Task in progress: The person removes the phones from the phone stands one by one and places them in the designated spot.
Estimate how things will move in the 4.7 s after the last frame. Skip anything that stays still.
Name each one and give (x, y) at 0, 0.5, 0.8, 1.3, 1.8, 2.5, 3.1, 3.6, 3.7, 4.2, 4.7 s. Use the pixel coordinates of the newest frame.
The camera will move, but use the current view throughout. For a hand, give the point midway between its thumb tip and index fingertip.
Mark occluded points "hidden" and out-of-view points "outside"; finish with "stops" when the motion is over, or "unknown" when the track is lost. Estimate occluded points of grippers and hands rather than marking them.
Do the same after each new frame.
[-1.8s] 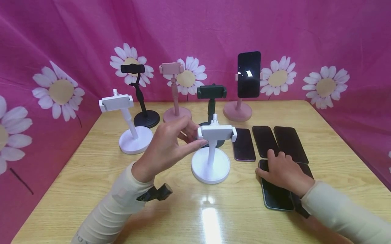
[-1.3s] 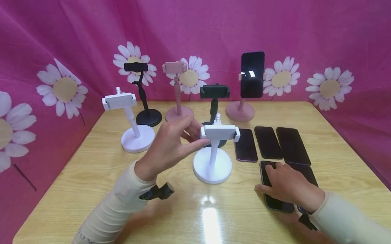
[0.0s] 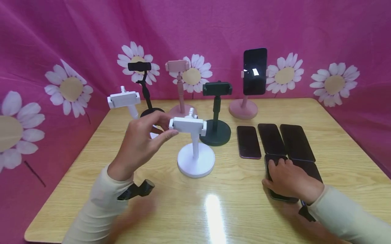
white phone stand: (195, 144) (180, 131) (179, 123) (179, 117) stops
pink phone stand: (244, 101) (244, 101) (244, 101) (244, 101) (244, 101) (244, 101) (244, 101) (256, 102) stops
left hand: (179, 127) (166, 113) (166, 105) (165, 98) (165, 97) (243, 102) (247, 73) (247, 69) stops
right hand: (268, 173) (268, 174) (268, 173) (268, 174) (269, 174) (262, 124) (265, 76) (262, 77) stops

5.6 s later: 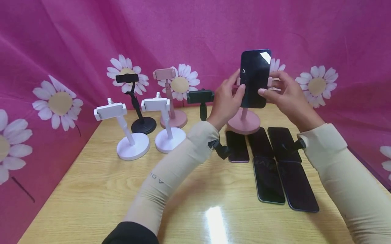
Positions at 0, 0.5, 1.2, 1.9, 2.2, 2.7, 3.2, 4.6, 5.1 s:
pink phone stand: (245, 113) (238, 143) (197, 173) (186, 167) (187, 167) (183, 167) (190, 164) (181, 160) (183, 161)
black phone with blue edges: (254, 79) (254, 107) (214, 144) (199, 141) (200, 140) (198, 141) (196, 141) (195, 148) (188, 150)
left hand: (242, 78) (240, 105) (205, 141) (192, 140) (192, 145) (190, 148) (191, 147) (185, 147) (187, 147)
right hand: (260, 86) (262, 114) (228, 149) (214, 147) (214, 146) (203, 120) (188, 120) (190, 126) (186, 127)

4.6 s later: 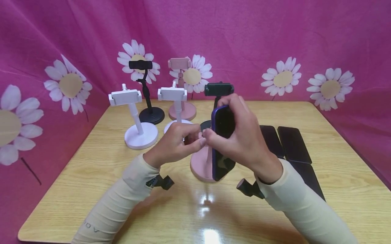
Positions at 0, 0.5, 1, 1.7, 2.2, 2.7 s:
black phone with blue edges: (224, 142) (218, 144) (259, 143) (253, 178) stops
right hand: (214, 120) (211, 121) (255, 121) (245, 158) (243, 162) (243, 162)

